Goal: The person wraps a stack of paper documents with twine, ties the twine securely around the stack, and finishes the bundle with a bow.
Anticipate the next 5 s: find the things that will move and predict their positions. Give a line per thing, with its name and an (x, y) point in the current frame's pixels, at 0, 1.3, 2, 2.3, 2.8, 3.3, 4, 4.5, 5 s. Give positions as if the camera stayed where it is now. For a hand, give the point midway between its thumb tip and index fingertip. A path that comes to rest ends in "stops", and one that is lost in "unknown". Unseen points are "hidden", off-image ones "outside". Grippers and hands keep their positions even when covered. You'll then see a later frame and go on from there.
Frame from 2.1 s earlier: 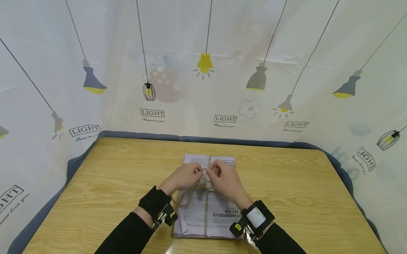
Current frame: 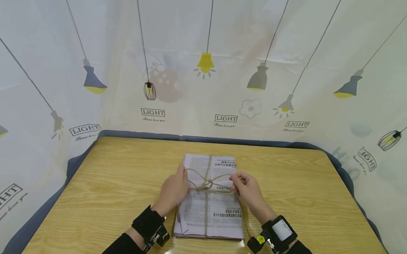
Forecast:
left hand: (189, 171) (182, 180) (167, 183) (164, 183) (161, 185) (159, 184) (155, 184) stops
right hand: (230, 175) (227, 178) (231, 178) (232, 176) (234, 175) (237, 176) (240, 179) (240, 180) (241, 176)

